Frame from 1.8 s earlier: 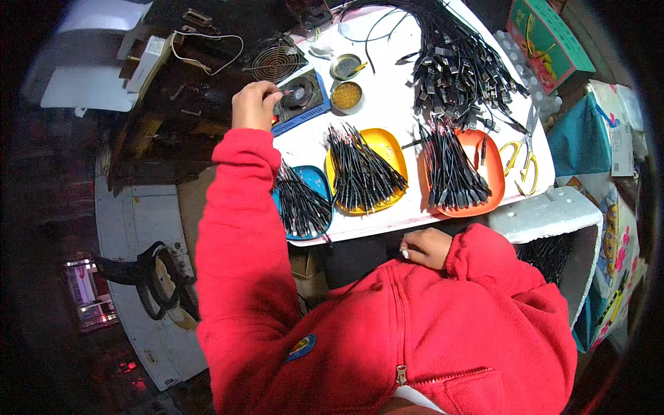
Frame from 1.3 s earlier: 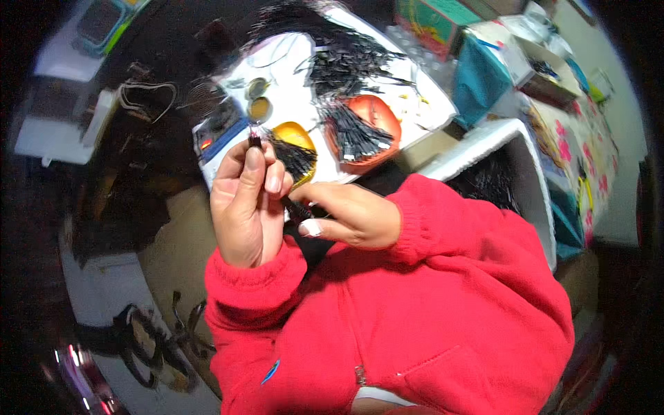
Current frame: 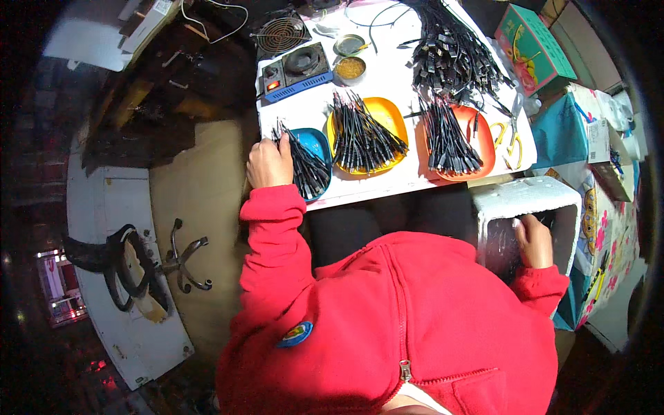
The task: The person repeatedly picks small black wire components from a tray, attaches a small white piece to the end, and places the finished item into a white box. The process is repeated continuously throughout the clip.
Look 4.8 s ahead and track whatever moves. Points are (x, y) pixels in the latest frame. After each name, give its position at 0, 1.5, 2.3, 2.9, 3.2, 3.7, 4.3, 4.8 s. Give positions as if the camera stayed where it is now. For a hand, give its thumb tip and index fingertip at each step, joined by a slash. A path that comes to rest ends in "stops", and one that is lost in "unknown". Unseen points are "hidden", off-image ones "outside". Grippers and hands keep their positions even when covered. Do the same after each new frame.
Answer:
bunch of black wires with stripped ends: hidden (328, 184) (358, 215) (359, 193) (353, 199) (369, 191) (384, 193) (384, 198)
short black connector wire: hidden (388, 183) (366, 210) (405, 178) (380, 185) hidden hidden hidden
left hand: (284, 138)/(272, 152) (322, 190)/(329, 176) (352, 219)/(360, 202) (351, 203)/(355, 191) (345, 193)/(345, 179) (365, 195)/(363, 176) (377, 201)/(378, 191) (376, 205)/(380, 194)
right hand: (518, 222)/(523, 224) (375, 144)/(374, 140) (375, 199)/(367, 183) (375, 182)/(366, 181) (391, 190)/(378, 186) (380, 207)/(376, 205) (393, 192)/(394, 182) (402, 198)/(392, 189)

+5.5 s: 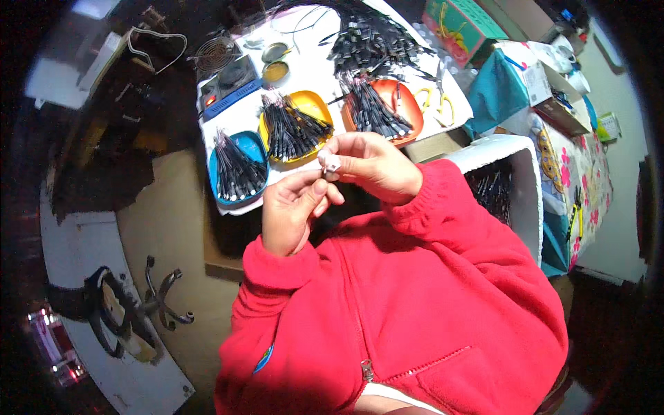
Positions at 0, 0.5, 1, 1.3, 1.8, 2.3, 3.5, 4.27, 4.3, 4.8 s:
bunch of black wires with stripped ends: (326, 175) (316, 156) (320, 160) (335, 157) (334, 158) (338, 166) (315, 146) (308, 146) (308, 151) (324, 247)
long black USB cable: hidden hidden hidden hidden hidden hidden (366, 13) (337, 198) (337, 186) (349, 204)
left hand: (322, 183)/(332, 176) (317, 159)/(320, 153) (315, 144)/(325, 141) (321, 136)/(332, 130) (327, 161)/(338, 157) (332, 169)/(342, 167) (314, 149)/(324, 149) (293, 98)/(307, 100) (294, 121)/(308, 123) (317, 234)/(327, 231)
right hand: (332, 160)/(325, 167) (386, 106)/(393, 103) (383, 133)/(393, 132) (362, 177)/(371, 173) (349, 153)/(344, 142) (351, 158)/(347, 154) (365, 12)/(370, 17) (341, 198)/(347, 190) (343, 191)/(346, 183) (354, 218)/(352, 210)

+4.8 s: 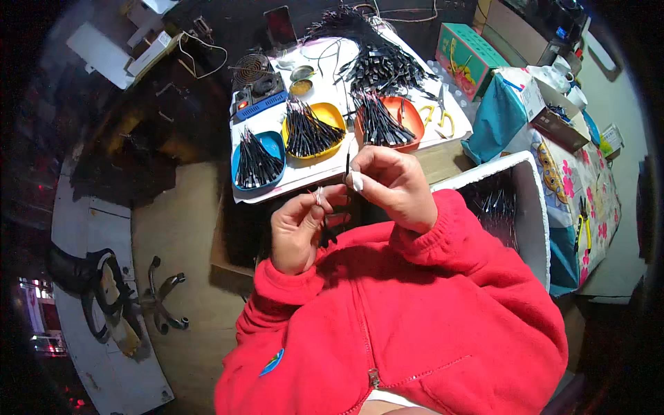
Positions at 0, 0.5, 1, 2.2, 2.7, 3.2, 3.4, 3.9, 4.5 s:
bunch of black wires with stripped ends: (324, 218) (339, 198) (347, 204) (360, 218) (369, 227) (369, 219) stops
long black USB cable: (348, 168) (344, 196) hidden hidden hidden hidden hidden hidden hidden
left hand: (318, 203)/(327, 203) (335, 196)/(337, 177) (347, 209)/(354, 197) (354, 224)/(365, 216) (364, 231)/(372, 222) (367, 226)/(375, 220) (363, 220)/(371, 214) (365, 219)/(373, 213) (368, 223)/(375, 225)
right hand: (350, 180)/(349, 176) (347, 207)/(355, 198) (370, 201)/(365, 193) (375, 203)/(365, 196) (382, 211)/(368, 208) (376, 206)/(366, 203) (371, 205)/(362, 193) (370, 202)/(360, 194) (366, 209)/(382, 210)

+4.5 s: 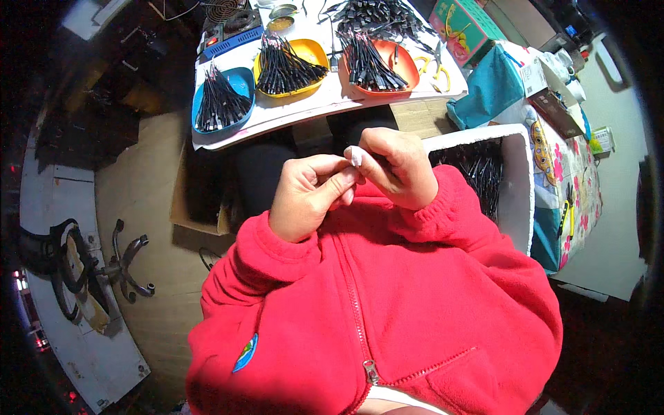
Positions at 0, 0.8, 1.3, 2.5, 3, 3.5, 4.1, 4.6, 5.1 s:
bunch of black wires with stripped ends: (353, 166) (356, 184) (356, 180) (362, 178) (360, 178) (347, 187) (341, 192) (357, 188) (351, 187)
left hand: (353, 173)/(362, 176) (349, 184)/(357, 194) (354, 187)/(360, 186) (351, 189)/(357, 176) (351, 187)/(357, 178) (343, 190)/(349, 189) (329, 188)/(341, 181) (343, 193)/(350, 188) (345, 191)/(349, 184)
right hand: (353, 155)/(371, 159) (375, 182)/(371, 166) (378, 174)/(375, 162) (379, 179)/(371, 178) (375, 185)/(375, 173) (366, 192)/(364, 178) (369, 191)/(368, 170) (367, 179)/(357, 189) (366, 187)/(363, 188)

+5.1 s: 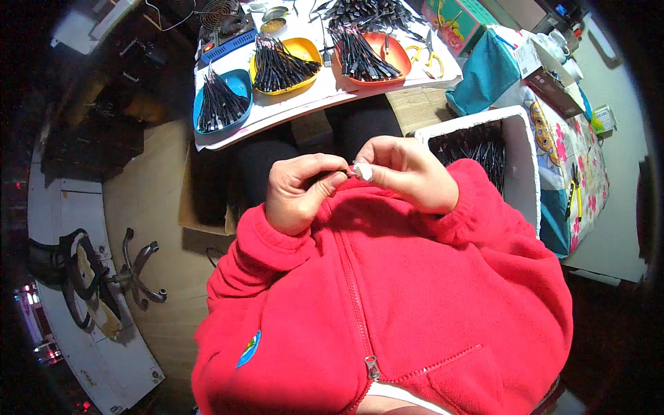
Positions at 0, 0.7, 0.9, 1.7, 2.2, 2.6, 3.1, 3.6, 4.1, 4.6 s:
bunch of black wires with stripped ends: (348, 172) (351, 173) (344, 172) (278, 58) (257, 59) (253, 67) (250, 58) (219, 48) (223, 50) (221, 34)
left hand: (342, 177)/(345, 170) (339, 177)/(354, 170) (334, 177)/(344, 167) (280, 60)/(284, 55) (270, 31)/(270, 28) (268, 36)/(268, 35) (260, 29)/(259, 27) (224, 36)/(222, 34) (225, 37)/(225, 36) (224, 21)/(223, 19)
right hand: (361, 171)/(359, 173) (362, 177)/(366, 164) (354, 171)/(357, 161) (340, 80)/(337, 60) (353, 78)/(345, 70) (351, 76)/(343, 69) (354, 75)/(344, 67) (347, 85)/(338, 77) (344, 87)/(335, 78) (350, 84)/(342, 77)

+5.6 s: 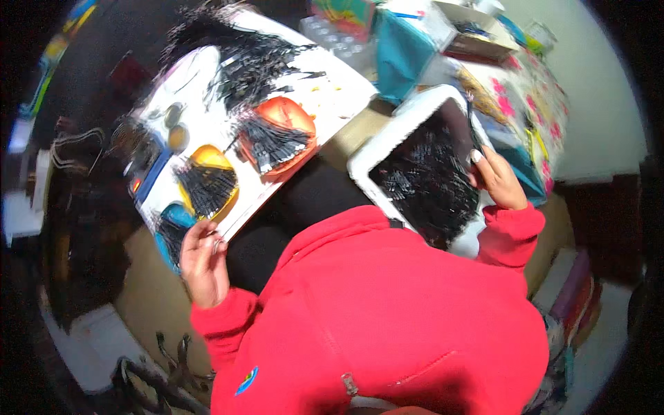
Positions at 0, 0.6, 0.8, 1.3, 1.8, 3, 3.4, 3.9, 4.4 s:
short black wire with silver plug: hidden hidden (163, 231) (144, 239) (158, 230) (190, 234) (191, 235) (174, 246) hidden
short black connector wire: hidden hidden hidden hidden (199, 169) (189, 229) (193, 231) (429, 16) hidden
left hand: (209, 239)/(204, 222) (167, 228)/(169, 239) (175, 224)/(173, 239) (149, 241)/(153, 240) (159, 234)/(163, 226) (188, 238)/(190, 230) (188, 241)/(192, 233) (170, 248)/(172, 239) (380, 362)/(377, 351)
right hand: (475, 156)/(473, 163) (425, 142)/(437, 144) (349, 156)/(361, 156) (213, 171)/(221, 164) (201, 167)/(210, 163) (192, 227)/(191, 223) (193, 222)/(194, 220) (446, 22)/(450, 20) (299, 114)/(295, 110)

